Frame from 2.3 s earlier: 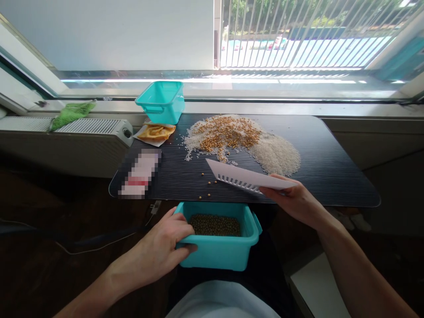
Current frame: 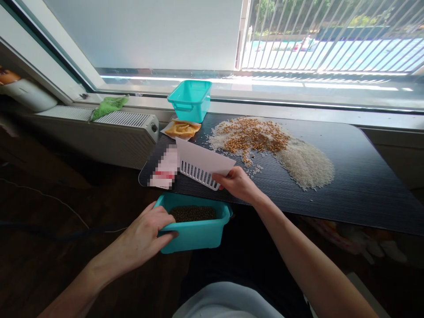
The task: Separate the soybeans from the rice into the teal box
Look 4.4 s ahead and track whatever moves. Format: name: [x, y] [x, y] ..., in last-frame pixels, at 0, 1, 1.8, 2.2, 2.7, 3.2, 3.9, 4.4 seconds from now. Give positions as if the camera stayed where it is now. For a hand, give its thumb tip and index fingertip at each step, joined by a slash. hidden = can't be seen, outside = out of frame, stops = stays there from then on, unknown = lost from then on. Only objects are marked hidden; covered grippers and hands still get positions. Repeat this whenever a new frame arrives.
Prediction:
white slotted plastic scraper: [202, 163] [245, 151] [232, 189] [269, 166] [308, 161] [307, 162] [288, 164] [260, 175]
teal box with soybeans: [193, 223] [199, 226] [216, 230] [259, 247] [267, 246] [266, 244] [265, 246] [246, 238]
left hand: [171, 229]/[169, 238] [176, 233]/[173, 243] [195, 238]/[188, 248] [230, 248]/[229, 259] [238, 247]/[237, 255] [237, 244]/[237, 251] [236, 246]/[234, 253] [218, 240]/[215, 247]
right hand: [214, 177]/[215, 184] [256, 165]/[253, 170] [253, 197]/[251, 204] [280, 185]/[275, 190] [316, 178]/[310, 183] [315, 180]/[310, 184] [304, 179]/[298, 178] [281, 187]/[278, 190]

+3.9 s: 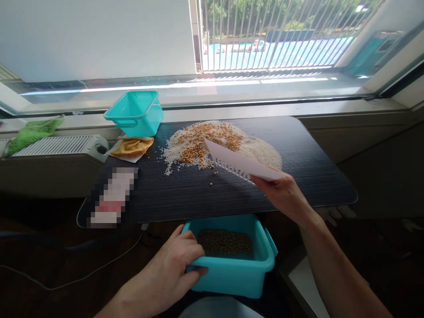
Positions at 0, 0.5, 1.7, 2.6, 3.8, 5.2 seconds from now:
white slotted plastic scraper: [238, 164] [214, 182] [208, 213] [222, 161] [186, 190] [226, 162]
teal box with soybeans: [227, 254] [208, 252] [193, 250] [199, 250] [197, 252] [211, 254]
left hand: [198, 265]/[195, 275] [178, 265]/[173, 276] [167, 261]/[160, 272] [171, 262]/[166, 273] [171, 264]/[164, 277] [184, 266]/[176, 277]
right hand: [253, 177]/[250, 175] [233, 190]/[234, 192] [227, 202]/[226, 205] [235, 171]/[236, 172] [209, 192]/[211, 192] [240, 172]/[238, 171]

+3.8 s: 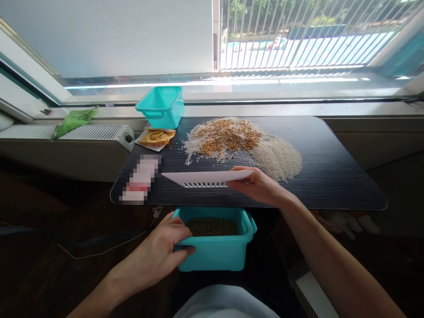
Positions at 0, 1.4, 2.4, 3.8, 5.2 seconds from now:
white slotted plastic scraper: [207, 179] [246, 157] [210, 168] [279, 149] [282, 145]
teal box with soybeans: [213, 238] [228, 241] [202, 234] [247, 245] [245, 242]
left hand: [190, 244]/[184, 254] [202, 248]/[195, 256] [177, 243]/[172, 254] [222, 250]/[217, 257] [217, 244]/[216, 252]
right hand: [229, 182]/[230, 184] [260, 167]/[257, 167] [227, 173]/[227, 176] [294, 164]/[290, 165] [281, 158]/[278, 165]

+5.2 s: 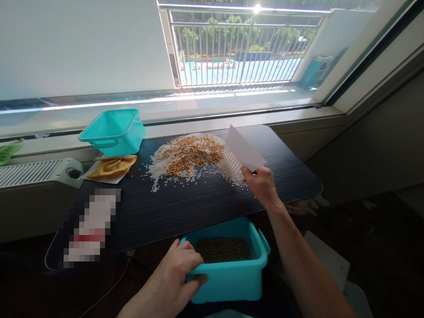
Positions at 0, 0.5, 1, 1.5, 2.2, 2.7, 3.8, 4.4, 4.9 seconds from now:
white slotted plastic scraper: [241, 154] [228, 160] [226, 168] [226, 165] [216, 180] [235, 183] [232, 162] [238, 182] [242, 179]
teal box with soybeans: [225, 259] [225, 259] [225, 260] [226, 260] [222, 264] [216, 264] [217, 262] stops
left hand: [197, 273]/[197, 284] [199, 274]/[199, 283] [202, 275]/[195, 285] [202, 277]/[195, 287] [196, 281]/[192, 292] [191, 279]/[185, 291] [190, 278]/[184, 290] [191, 277]/[185, 289] [195, 279]/[191, 290]
right hand: [243, 166]/[242, 172] [234, 175]/[235, 181] [236, 181]/[237, 187] [236, 180]/[236, 187] [231, 191]/[226, 188] [249, 192]/[247, 193] [243, 176]/[251, 185] [250, 191]/[247, 190] [255, 188]/[255, 187]

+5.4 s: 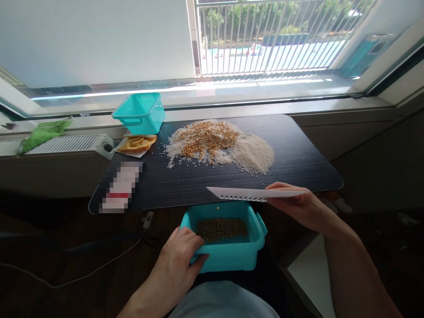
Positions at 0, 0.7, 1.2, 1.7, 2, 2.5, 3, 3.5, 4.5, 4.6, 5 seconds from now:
white slotted plastic scraper: [250, 193] [224, 220] [224, 235] [239, 145] [233, 146] [233, 147] [226, 148] [231, 162] [246, 150] [244, 144] [236, 141]
teal box with soybeans: [223, 237] [216, 244] [226, 252] [211, 236] [207, 234] [218, 229] stops
left hand: [202, 251]/[203, 254] [195, 258]/[195, 259] [205, 273]/[203, 277] [191, 253]/[187, 262] [185, 246]/[184, 253] [195, 245]/[197, 249] [193, 242]/[193, 247] [193, 241]/[191, 248] [200, 238]/[196, 248] stops
right hand: [265, 199]/[262, 197] [255, 227]/[249, 220] [250, 239]/[246, 233] [254, 152]/[254, 156] [247, 148]/[248, 152] [247, 149]/[247, 154] [240, 149]/[241, 153] [245, 163]/[246, 167] [256, 156]/[257, 159] [257, 148]/[258, 152] [246, 144]/[247, 148]

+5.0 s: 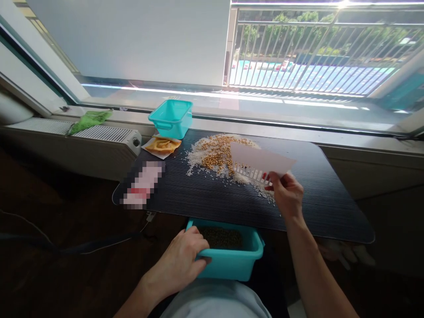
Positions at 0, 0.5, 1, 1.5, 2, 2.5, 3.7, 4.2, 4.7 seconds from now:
white slotted plastic scraper: [258, 164] [251, 169] [254, 182] [232, 199] [257, 166] [251, 165] [241, 178] [232, 211] [250, 192]
left hand: [202, 256]/[202, 266] [203, 255]/[202, 266] [202, 257]/[202, 268] [200, 257]/[198, 268] [201, 257]/[200, 267] [201, 256]/[200, 268] [201, 257]/[199, 267] [207, 256]/[201, 267] [212, 256]/[206, 262]
right hand: [269, 171]/[268, 174] [266, 175]/[263, 178] [268, 188]/[266, 190] [249, 199]/[247, 199] [266, 173]/[265, 174] [263, 173]/[260, 175] [255, 183]/[252, 182] [249, 213]/[249, 212] [263, 203]/[265, 202]

